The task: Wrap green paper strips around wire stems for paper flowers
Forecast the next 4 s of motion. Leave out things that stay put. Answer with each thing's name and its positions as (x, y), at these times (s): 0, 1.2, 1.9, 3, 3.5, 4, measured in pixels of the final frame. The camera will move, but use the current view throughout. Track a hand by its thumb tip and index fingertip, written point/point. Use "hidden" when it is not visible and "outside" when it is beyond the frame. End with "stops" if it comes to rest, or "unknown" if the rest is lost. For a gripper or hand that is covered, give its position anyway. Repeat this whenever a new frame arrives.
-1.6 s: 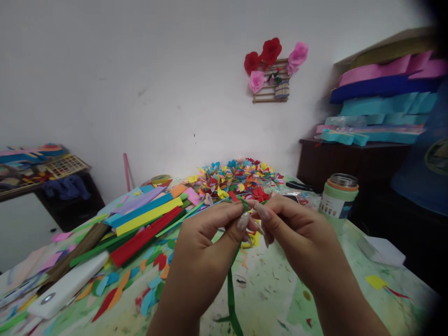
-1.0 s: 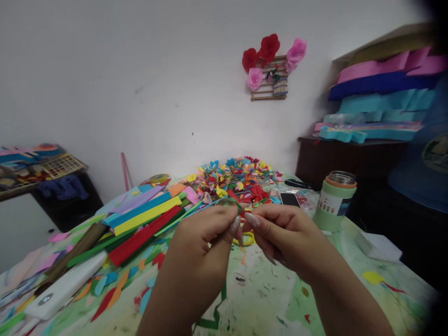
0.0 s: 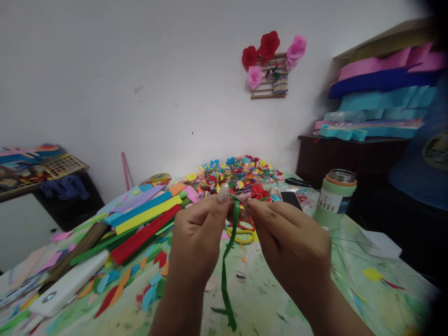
bunch of thin wire stems: (239, 201) (228, 216) (237, 236) (255, 247) (261, 215) (254, 208)
narrow green paper strip: (225, 261) (215, 199) hidden (273, 201) (276, 187) (266, 184)
left hand: (232, 191)/(246, 215) (209, 186)/(213, 191) (234, 189)/(237, 199) (271, 218)/(264, 204) (265, 217)/(268, 232) (252, 214)/(256, 230)
right hand: (257, 213)/(243, 202) (225, 218)/(211, 229) (232, 205)/(222, 220) (272, 185)/(262, 192) (286, 178)/(267, 180) (261, 191)/(265, 196)

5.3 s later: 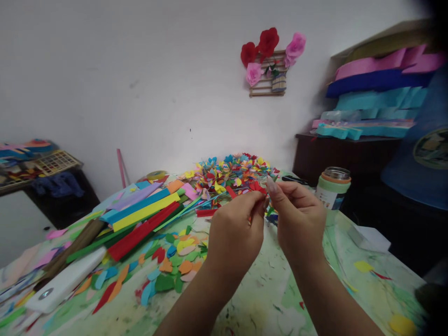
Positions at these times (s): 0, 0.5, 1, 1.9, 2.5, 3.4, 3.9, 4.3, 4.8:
bunch of thin wire stems: (266, 203) (264, 208) (264, 213) (266, 216) (262, 246) (277, 203) (258, 272) (277, 211) (262, 282)
narrow green paper strip: hidden hidden (274, 185) (272, 181) (279, 176) (289, 170) (297, 179) (296, 178) (300, 180)
left hand: (262, 203)/(268, 200) (266, 196)/(264, 215) (277, 210)/(265, 224) (269, 197)/(272, 208) (278, 199)/(278, 210) (271, 206)/(280, 206) (290, 216)/(286, 229) (285, 216)/(277, 226) (291, 222)/(290, 239)
right hand: (268, 185)/(268, 190) (265, 189)/(266, 191) (269, 191)/(270, 198) (274, 183)/(273, 190) (274, 183)/(272, 186) (286, 179)/(285, 178) (295, 186)/(289, 196) (292, 187)/(292, 196) (292, 193)/(289, 197)

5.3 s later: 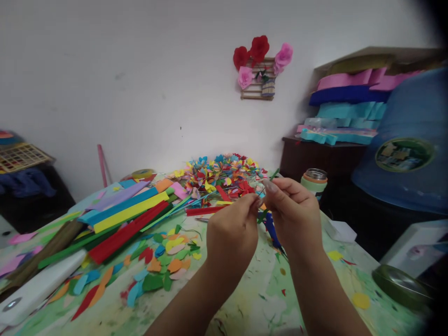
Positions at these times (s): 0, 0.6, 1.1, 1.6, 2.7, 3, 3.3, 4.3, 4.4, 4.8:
bunch of thin wire stems: (261, 198) (267, 213) (248, 222) (251, 241) (245, 238) (246, 249) (240, 254) (241, 253) (240, 257) (237, 236)
narrow green paper strip: (274, 175) (278, 195) (266, 197) (257, 214) (250, 208) (251, 207) (250, 216) (252, 223) (251, 226) (253, 214)
left hand: (256, 204)/(259, 199) (268, 218)/(263, 246) (253, 199)/(252, 191) (237, 199)/(235, 211) (235, 200)/(232, 201) (233, 198)/(235, 204) (237, 202)/(237, 211) (236, 211)/(243, 227) (239, 213)/(241, 231) (242, 205)/(243, 207)
right hand: (266, 184)/(269, 184) (271, 208)/(268, 206) (254, 202)/(261, 201) (236, 211)/(239, 218) (229, 208)/(240, 214) (226, 213)/(238, 213) (232, 222)/(243, 220) (228, 234)/(239, 236) (230, 239)/(237, 236) (227, 218)/(242, 222)

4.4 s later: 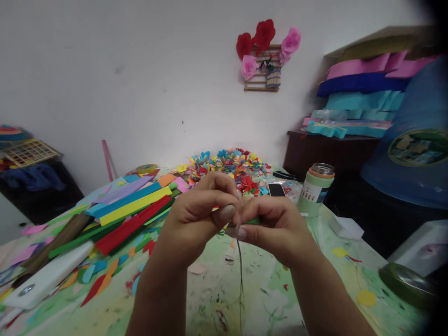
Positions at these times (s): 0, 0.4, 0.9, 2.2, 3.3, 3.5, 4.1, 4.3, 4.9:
bunch of thin wire stems: (240, 254) (238, 232) (236, 246) (233, 234) (239, 228) (240, 224) (237, 228) (239, 224) (243, 228)
narrow green paper strip: (253, 221) (255, 209) (244, 212) (250, 206) (253, 209) (256, 205) (253, 208) (256, 205) (257, 207)
left hand: (239, 207)/(241, 227) (243, 199)/(244, 201) (230, 192)/(233, 218) (242, 196)/(235, 205) (237, 194)/(242, 218) (242, 193)/(246, 202) (236, 194)/(242, 216) (242, 194)/(245, 204) (238, 193)/(250, 213)
right hand: (230, 235)/(238, 231) (228, 213)/(243, 217) (230, 221)/(234, 215) (227, 209)/(234, 212) (228, 221)/(236, 219) (233, 208)/(240, 213) (229, 221)/(231, 215) (232, 211)/(235, 213) (232, 218)/(234, 220)

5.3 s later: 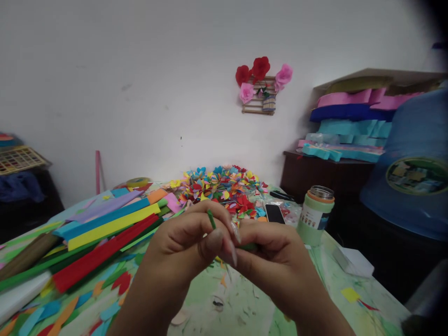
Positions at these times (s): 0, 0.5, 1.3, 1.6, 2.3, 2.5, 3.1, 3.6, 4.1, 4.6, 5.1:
bunch of thin wire stems: (227, 269) (227, 271) (228, 248) (222, 276) (219, 277) (232, 275) (241, 253) (264, 210) (255, 210) (250, 213) (218, 224)
narrow green paper strip: (249, 246) (246, 243) (247, 242) (243, 241) (241, 270) (252, 255) (249, 222) (258, 205) (250, 210) (263, 201) (216, 221)
left hand: (230, 229)/(233, 259) (238, 227)/(235, 234) (234, 231)/(229, 241) (222, 219)/(228, 250) (246, 227)/(244, 242) (253, 228)/(251, 240) (246, 239)/(251, 248) (234, 225)/(237, 239) (231, 223)/(233, 240) (229, 215)/(230, 220) (215, 204)/(214, 208)
right hand: (217, 260)/(217, 260) (217, 249)/(220, 257) (217, 246)/(222, 256) (216, 252)/(216, 250) (243, 211)/(241, 213) (248, 212)/(247, 210) (250, 203)/(249, 208) (295, 190)/(284, 193) (269, 196)/(266, 194) (252, 203)/(253, 210) (221, 231)/(215, 226)

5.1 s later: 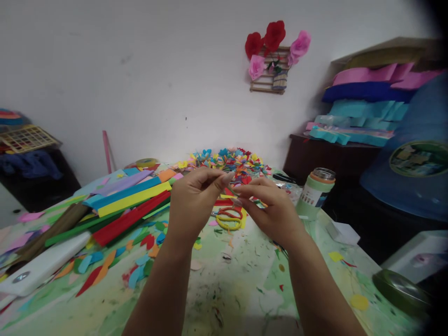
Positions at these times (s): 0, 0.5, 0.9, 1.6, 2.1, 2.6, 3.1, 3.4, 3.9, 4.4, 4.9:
bunch of thin wire stems: (234, 193) (233, 193) (235, 193) (233, 193) (234, 192) (234, 194) (236, 187) (239, 187) (232, 184) (242, 187) (231, 193)
narrow green paper strip: (232, 190) (229, 189) (229, 186) (231, 189) (227, 186) (233, 191) (232, 188) (232, 186) (231, 183) (227, 183) (223, 184)
left hand: (232, 176)/(230, 180) (223, 173)/(223, 177) (218, 167)/(217, 172) (228, 172)/(227, 176) (215, 162)/(211, 162) (233, 171)/(224, 185) (237, 174)/(227, 188) (240, 175)/(233, 190) (231, 171)/(231, 190) (243, 179)/(244, 193) (215, 163)/(214, 182)
right hand: (235, 199)/(231, 195) (239, 198)/(239, 204) (241, 191)/(237, 195) (237, 194)/(235, 197) (243, 193)/(244, 194) (237, 195)/(240, 189) (240, 192)/(237, 192) (243, 188)/(242, 195) (241, 190)/(236, 186) (248, 189)/(242, 193) (236, 197)/(235, 199)

